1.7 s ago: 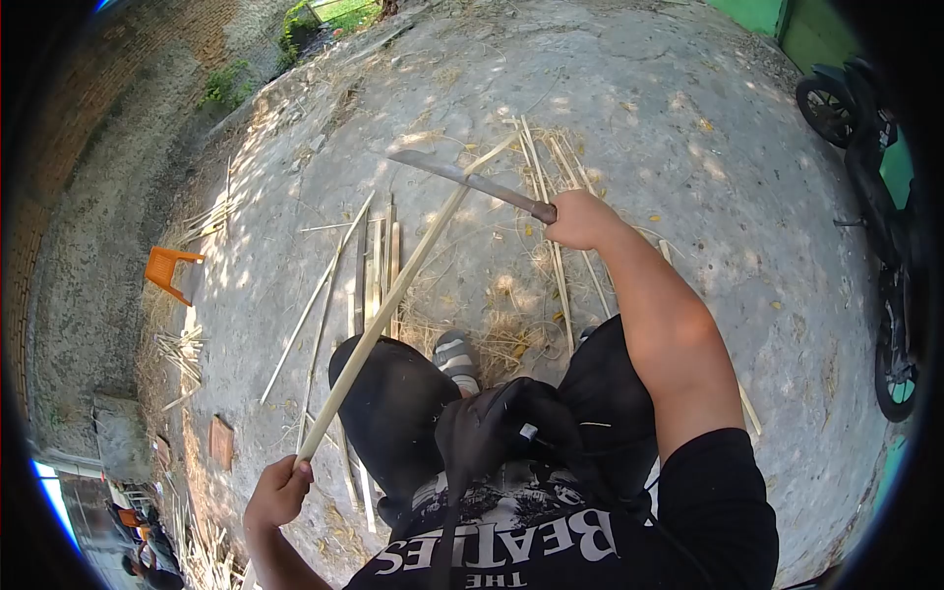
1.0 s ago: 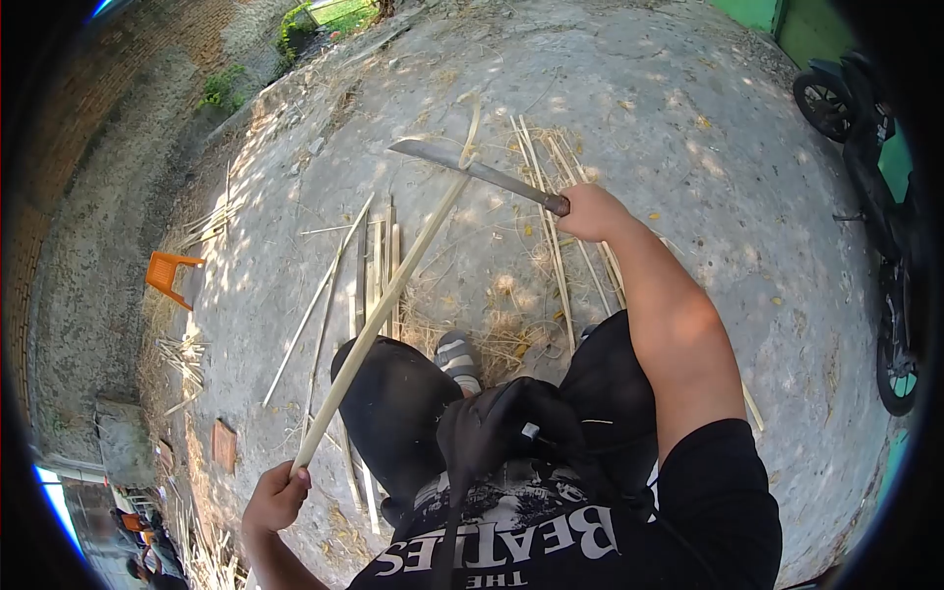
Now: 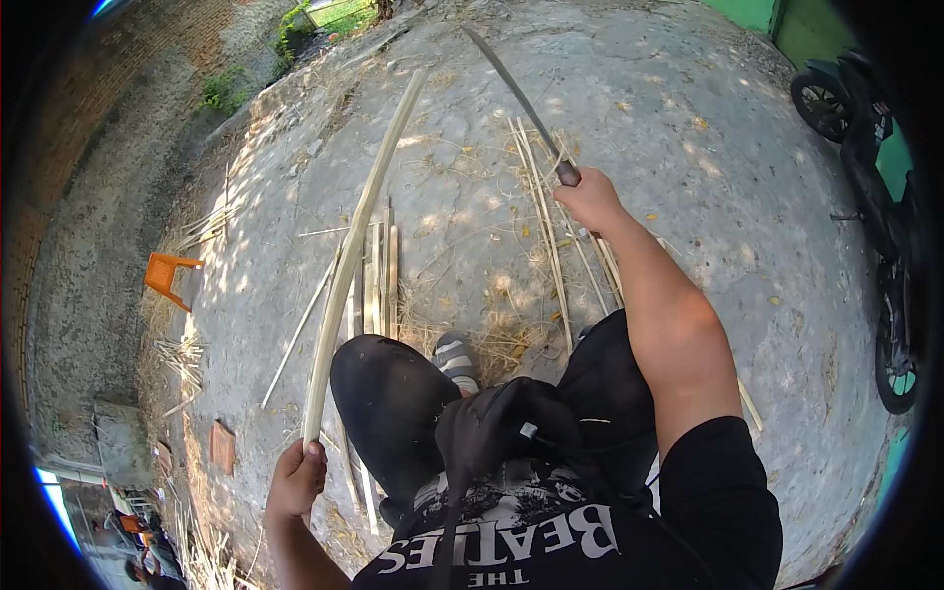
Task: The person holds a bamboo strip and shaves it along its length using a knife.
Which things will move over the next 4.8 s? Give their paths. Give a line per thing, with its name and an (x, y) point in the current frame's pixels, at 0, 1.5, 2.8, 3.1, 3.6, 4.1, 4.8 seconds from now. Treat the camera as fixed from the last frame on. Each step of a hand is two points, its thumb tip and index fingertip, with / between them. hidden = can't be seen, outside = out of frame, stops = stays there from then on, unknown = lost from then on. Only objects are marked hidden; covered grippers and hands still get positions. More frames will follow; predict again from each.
machete with brown handle: (531, 112) (393, 281) (409, 317) (490, 128) (404, 287) (396, 316) (390, 287)
long bamboo strip: (350, 254) (416, 251) (418, 281) (417, 282) (397, 258) (415, 279) (389, 269)
left hand: (314, 442)/(322, 460) (420, 398)/(404, 383) (412, 449)/(392, 437) (406, 462)/(388, 458) (397, 394)/(379, 403) (385, 385)/(380, 395) (378, 383)/(374, 395)
right hand: (559, 195)/(567, 195) (487, 280)/(488, 268) (497, 278)/(497, 269) (527, 214)/(533, 213) (497, 281)/(496, 271) (489, 294)/(484, 287) (488, 287)/(483, 280)

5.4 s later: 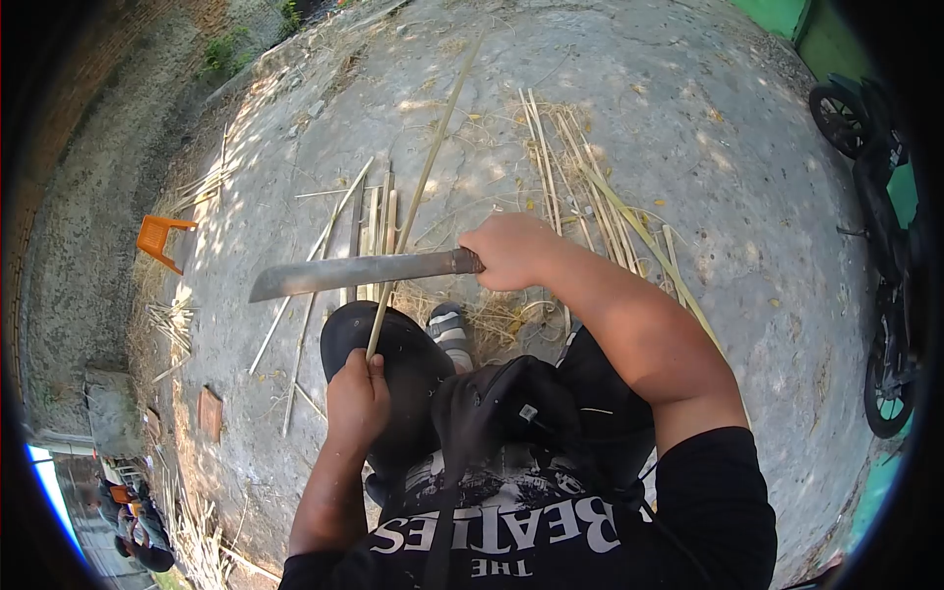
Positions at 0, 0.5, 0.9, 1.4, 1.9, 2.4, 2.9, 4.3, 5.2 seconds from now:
machete with brown handle: (383, 268) (389, 266) (413, 212) (473, 116) (390, 287) (394, 248) (388, 277) (429, 161) (388, 273)
long bamboo strip: (403, 239) (405, 239) (405, 233) (411, 225) (403, 236) (401, 222) (382, 224) (380, 225) (392, 231)
right hand: (490, 270)/(486, 263) (494, 268)/(487, 258) (518, 231)/(515, 223) (536, 190)/(537, 183) (488, 274)/(480, 263) (492, 262)/(491, 245) (484, 276)/(490, 256) (525, 212)/(529, 201) (487, 255)/(492, 246)

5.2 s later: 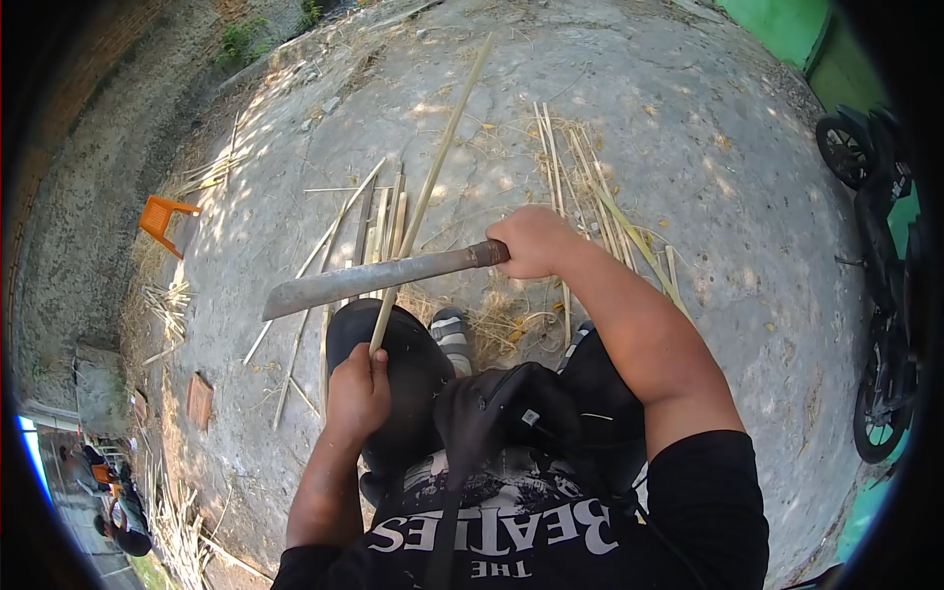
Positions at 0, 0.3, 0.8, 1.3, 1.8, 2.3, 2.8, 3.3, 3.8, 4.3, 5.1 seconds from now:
machete with brown handle: (403, 271) (390, 286) (383, 303) (386, 263) (422, 249) (418, 240) (416, 238) (418, 232) (436, 199) (456, 188) (425, 229)
long bamboo strip: (411, 230) (400, 233) (397, 236) (406, 214) (437, 206) (430, 207) (422, 202) (426, 201) (424, 218) (446, 213) (429, 210)
left hand: (380, 350)/(376, 361) (377, 351)/(372, 365) (376, 349)/(372, 362) (382, 314)/(376, 328) (413, 285)/(404, 297) (412, 281)/(404, 295) (406, 279)/(399, 294) (410, 279)/(402, 292) (392, 310)/(385, 326) (408, 322)/(391, 332) (368, 362)/(366, 372)
right hand: (502, 261)/(507, 253) (493, 286)/(492, 275) (490, 289)/(487, 278) (497, 252)/(500, 241) (520, 248)/(523, 242) (514, 251)/(518, 243) (513, 251)/(517, 241) (516, 244)/(516, 237) (530, 224)/(535, 218) (543, 227)/(546, 219) (530, 229)/(532, 221)

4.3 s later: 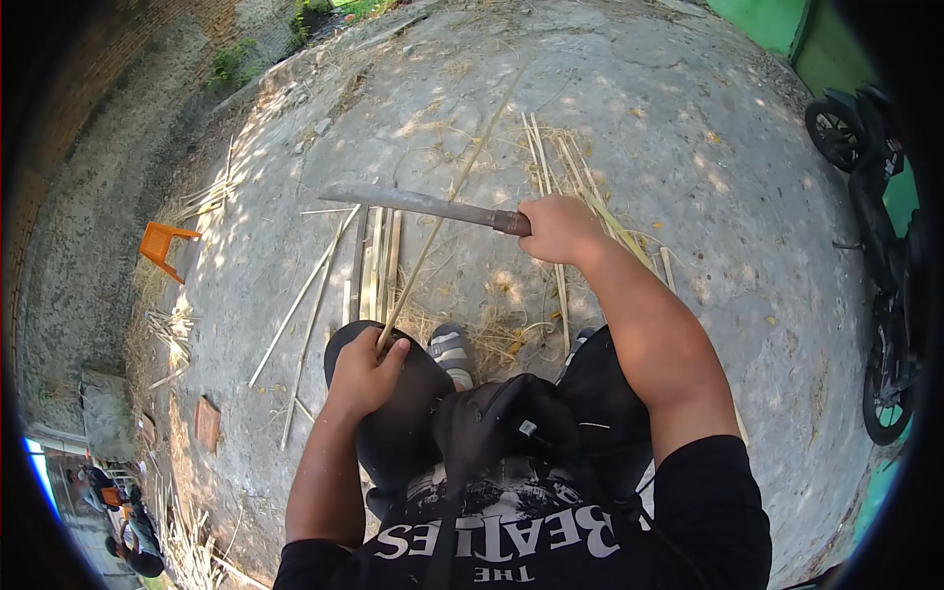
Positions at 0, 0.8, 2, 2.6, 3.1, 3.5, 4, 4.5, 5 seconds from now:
machete with brown handle: (443, 208) (414, 250) (436, 195) (465, 137) (399, 246) (406, 266) (438, 192) (401, 284) (400, 270)
long bamboo strip: (434, 233) (417, 232) (386, 234) (367, 241) (389, 230) (405, 233) (428, 234) (426, 238) (413, 235)
left hand: (402, 341)/(387, 351) (365, 382)/(364, 392) (337, 422)/(344, 438) (328, 441)/(333, 454) (360, 395)/(372, 410) (398, 376)/(386, 373) (422, 360)/(402, 355) (421, 357)/(401, 351) (421, 351)/(401, 349)
right hand: (531, 240)/(533, 233) (517, 244)/(519, 236) (533, 229)/(536, 221) (540, 212)/(545, 205) (480, 272)/(495, 253) (490, 253)/(495, 235) (516, 234)/(520, 230) (498, 275)/(496, 268) (493, 276)/(493, 268)

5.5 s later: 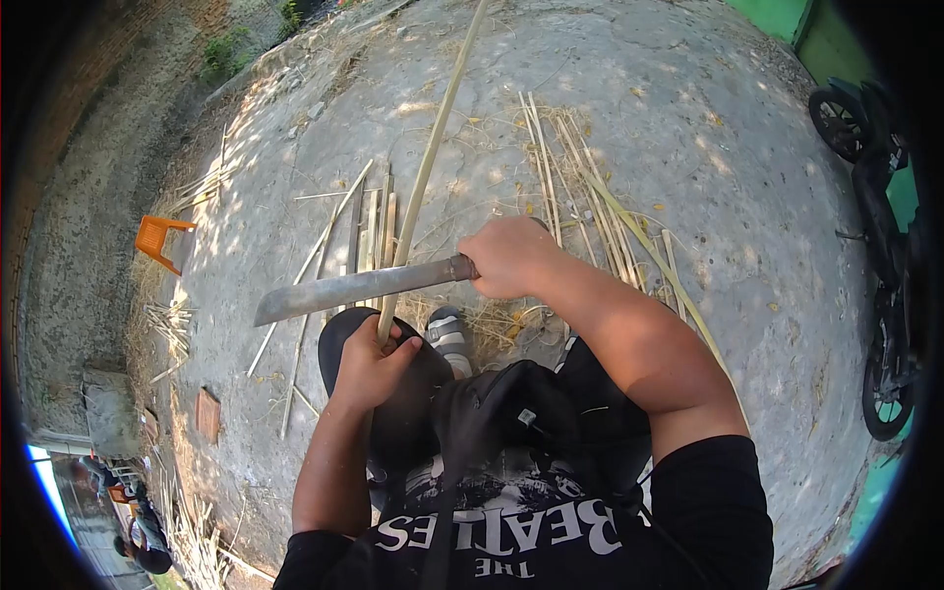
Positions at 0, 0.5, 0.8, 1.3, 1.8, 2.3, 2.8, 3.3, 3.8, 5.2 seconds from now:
machete with brown handle: (383, 282) (391, 272) (392, 248) (397, 246) (394, 244) (400, 243) (368, 271) (382, 292) (387, 269) (414, 211)
long bamboo strip: (409, 224) (410, 224) (409, 219) (418, 217) (416, 216) (406, 260) (400, 244) (404, 242) (403, 244) (391, 246)
left hand: (418, 343)/(396, 340) (415, 343)/(394, 340) (415, 341)/(394, 336) (417, 338)/(398, 333) (419, 337)/(400, 331) (401, 365)/(388, 372) (381, 342)/(385, 359) (384, 348)/(392, 367) (375, 374)/(379, 388) (340, 411)/(338, 426)
right hand: (490, 271)/(489, 263) (492, 252)/(495, 242) (491, 263)/(491, 252) (493, 258)/(492, 254) (489, 255)/(488, 247) (493, 250)/(492, 242) (469, 279)/(468, 269) (483, 277)/(476, 269) (489, 267)/(485, 257) (515, 223)/(516, 213)

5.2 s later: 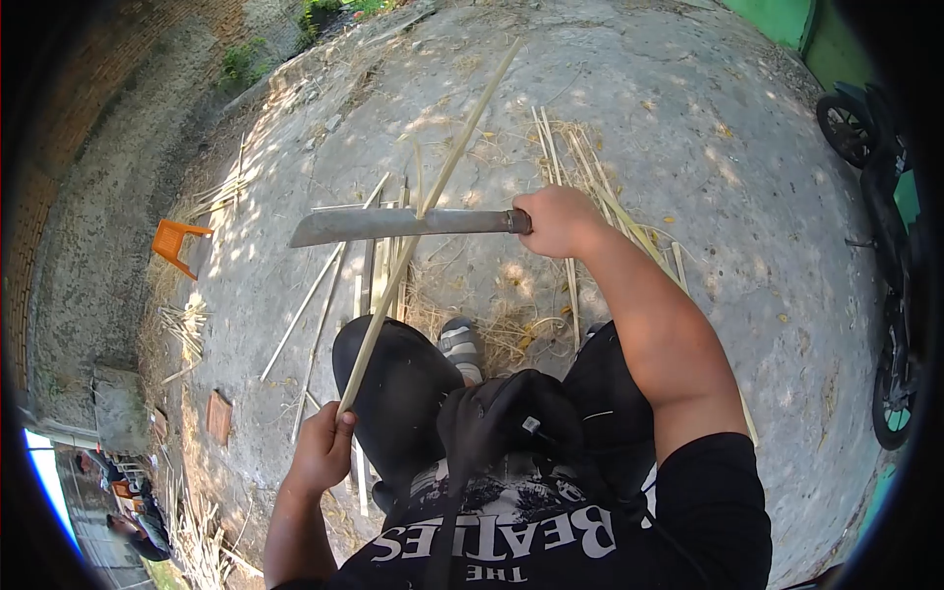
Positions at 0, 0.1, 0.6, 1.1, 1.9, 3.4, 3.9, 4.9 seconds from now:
machete with brown handle: (428, 223) (427, 227) (431, 197) (409, 293) (475, 146) (385, 323) (390, 330) (400, 323)
left hand: (351, 411)/(349, 426) (355, 410)/(354, 425) (365, 407)/(363, 420) (367, 405)/(366, 415) (341, 437)/(344, 449) (410, 397)/(391, 390) (421, 403)/(403, 396) (420, 418)/(400, 409)
right hand: (524, 235)/(525, 226) (525, 242)/(526, 232) (530, 223)/(528, 216) (501, 267)/(495, 259) (548, 210)/(557, 204) (481, 291)/(477, 279) (486, 292)/(481, 283) (487, 298)/(480, 287)

